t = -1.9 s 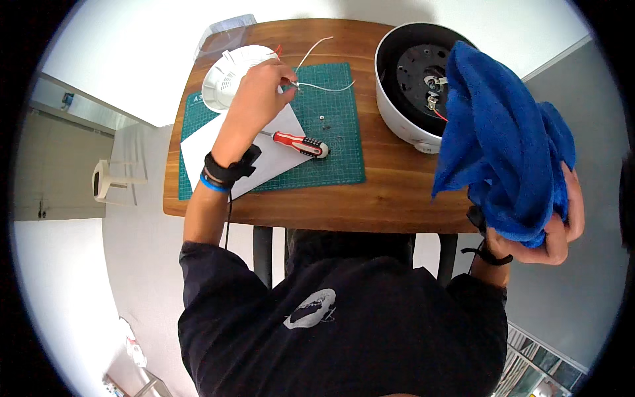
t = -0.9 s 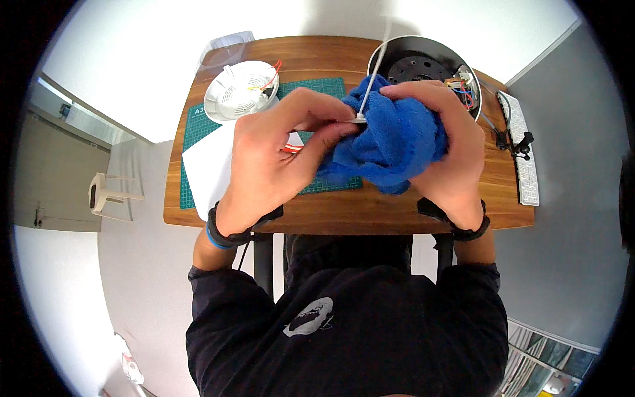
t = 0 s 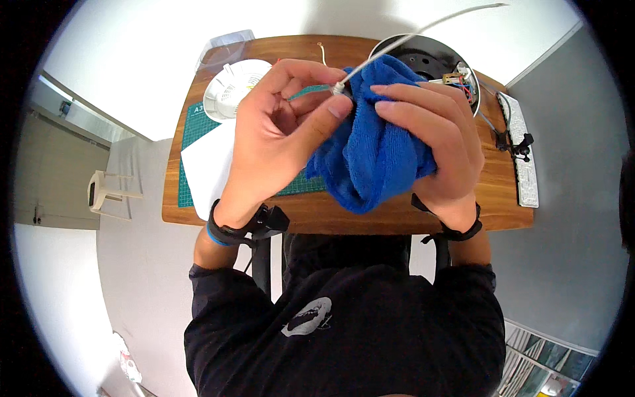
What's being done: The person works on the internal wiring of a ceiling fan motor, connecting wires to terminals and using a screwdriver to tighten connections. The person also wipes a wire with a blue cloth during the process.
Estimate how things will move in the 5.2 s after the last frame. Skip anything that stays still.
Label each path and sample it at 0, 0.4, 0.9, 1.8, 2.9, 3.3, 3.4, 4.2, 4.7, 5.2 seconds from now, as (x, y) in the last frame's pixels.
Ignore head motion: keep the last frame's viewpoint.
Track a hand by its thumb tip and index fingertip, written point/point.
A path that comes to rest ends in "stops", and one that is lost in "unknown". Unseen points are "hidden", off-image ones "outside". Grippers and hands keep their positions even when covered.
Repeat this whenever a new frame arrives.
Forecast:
blue cloth: (375, 137) (429, 101) (425, 105) (382, 128) (383, 153) (371, 165) (342, 161) (343, 141) (348, 149) (361, 149)
small metal plate with two white wires: (337, 89) (292, 60) (244, 58) (348, 92) (330, 113) (314, 92) (316, 91) (334, 87) (328, 105) (339, 91)
left hand: (337, 105)/(333, 72) (266, 57)/(288, 38) (219, 56)/(243, 38) (335, 106)/(349, 69) (318, 113)/(306, 86) (292, 98)/(285, 73) (304, 108)/(305, 86) (303, 104)/(298, 87) (298, 104)/(298, 87) (296, 85)/(293, 70)
right hand: (379, 139)/(382, 102) (406, 97)/(486, 49) (433, 84)/(482, 47) (380, 154)/(371, 134) (367, 154)/(390, 108) (359, 175)/(374, 137) (345, 178)/(343, 153) (354, 160)/(346, 129) (350, 173)/(340, 152) (368, 180)/(358, 161)

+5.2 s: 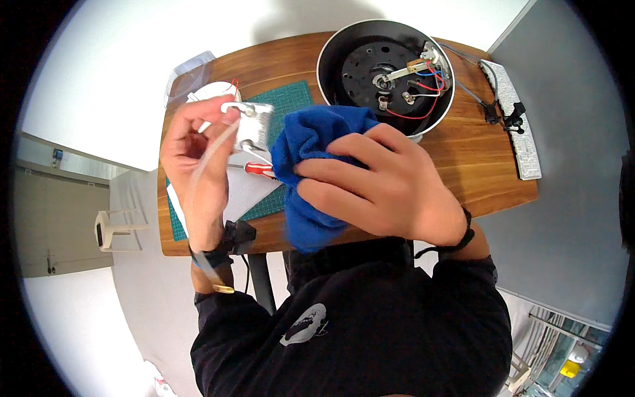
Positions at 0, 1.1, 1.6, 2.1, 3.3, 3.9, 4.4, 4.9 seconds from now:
blue cloth: (316, 167) (451, 148) (464, 114) stops
small metal plate with two white wires: (253, 126) (263, 110) (281, 112) stops
stars-and-stripes screwdriver: (262, 170) (262, 170) (262, 170) (275, 175) (268, 156) (271, 149) (276, 145) (353, 176)
left hand: (234, 116)/(227, 102) (266, 114)/(259, 101) (272, 101)/(267, 89) (273, 189)/(286, 167) (269, 173)/(280, 143) (276, 167)/(282, 136) (277, 161)/(284, 124) (346, 193)/(364, 169)
right hand: (328, 200)/(308, 186) (467, 126)/(469, 99) (463, 80)/(461, 70) (444, 99)/(443, 88) (440, 112)/(441, 100) (440, 115)/(438, 103) (438, 123)/(436, 107) (386, 199)/(376, 153)

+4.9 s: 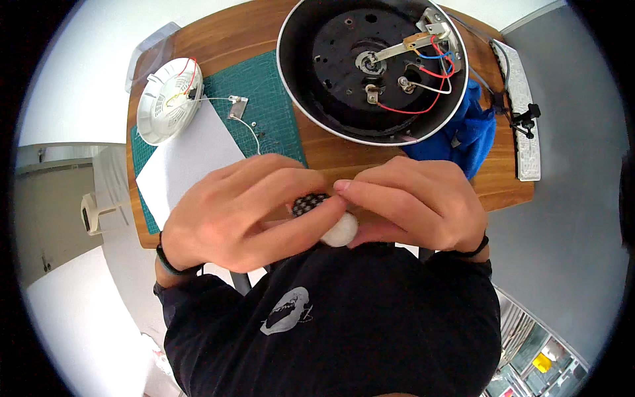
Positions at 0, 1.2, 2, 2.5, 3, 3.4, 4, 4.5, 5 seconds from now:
stars-and-stripes screwdriver: (314, 211) (398, 204) (408, 172) (403, 181) (400, 184) (400, 183) (394, 192) (398, 196) (403, 194)
round appliance housing with black interior and wiring: (372, 65) (372, 65) (380, 68) (376, 72) (375, 75) (377, 75) (373, 81) (369, 83) (360, 81)
left hand: (308, 219)/(329, 200) (249, 104)/(255, 82) (337, 102)/(371, 45) (338, 114)/(370, 46) (337, 115)/(371, 46) (364, 110)/(383, 56) (348, 121)/(362, 107) (327, 148)/(363, 118) (358, 181)/(377, 146)
right hand: (358, 226)/(347, 180) (395, 244)/(425, 182) (398, 211)/(403, 152) (391, 215)/(392, 165) (387, 217)/(386, 168) (388, 216)/(387, 167) (379, 229)/(382, 176) (385, 238)/(382, 180) (386, 238)/(382, 179)

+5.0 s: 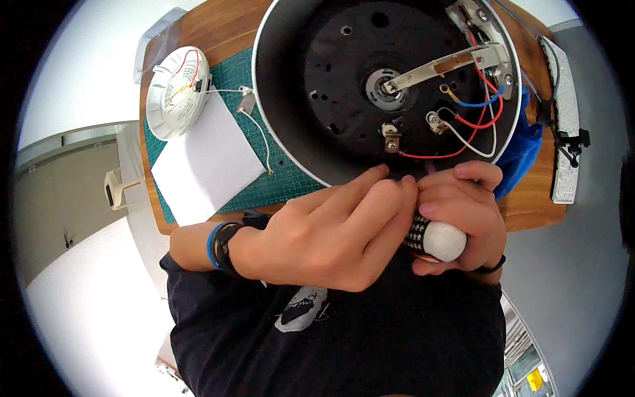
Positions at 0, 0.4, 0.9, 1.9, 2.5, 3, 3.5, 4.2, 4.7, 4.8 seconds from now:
stars-and-stripes screwdriver: (422, 236) (419, 230) (418, 224) (412, 222) (414, 221) (418, 213) (423, 210) stops
left hand: (373, 213)/(400, 178) (365, 158)/(383, 125) (372, 161)/(391, 135) (387, 136)/(389, 120) (358, 86)/(393, 55) (328, 68)/(386, 51) (342, 68)/(398, 50) (349, 80)/(396, 70) (356, 99)/(398, 74) (367, 110)/(418, 89)
right hand: (397, 271)/(402, 213) (398, 266)/(402, 206) (396, 258)/(402, 200) (390, 253)/(393, 196) (390, 248)/(393, 192) (395, 239)/(401, 181) (400, 230)/(410, 173) stops

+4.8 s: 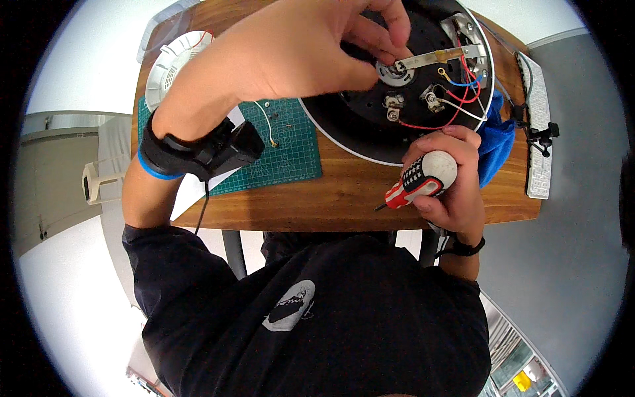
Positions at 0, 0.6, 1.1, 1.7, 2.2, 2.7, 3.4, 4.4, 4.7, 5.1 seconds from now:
stars-and-stripes screwdriver: (417, 182) (416, 179) (412, 178) (411, 175) (409, 174) (410, 175) (420, 195) (383, 157) (382, 150) (401, 158)
round appliance housing with black interior and wiring: (395, 69) (391, 70) (390, 71) (389, 66) (391, 66) (391, 67) (388, 62) stops
left hand: (385, 72)/(422, 60) (374, 90)/(400, 103) (388, 92)/(409, 99) (383, 80)/(403, 91) (381, 67)/(402, 81) (382, 69)/(403, 83) (390, 71)/(412, 79) (395, 66)/(418, 75) (393, 66)/(413, 71) (397, 68)/(421, 73)
right hand: (395, 205)/(407, 146) (392, 200)/(404, 140) (395, 197)/(412, 132) (390, 198)/(403, 138) (389, 202)/(402, 139) (390, 202)/(401, 140) (405, 233)/(431, 172) (407, 173)/(398, 163) (403, 168)/(393, 156) (366, 185)/(352, 159)

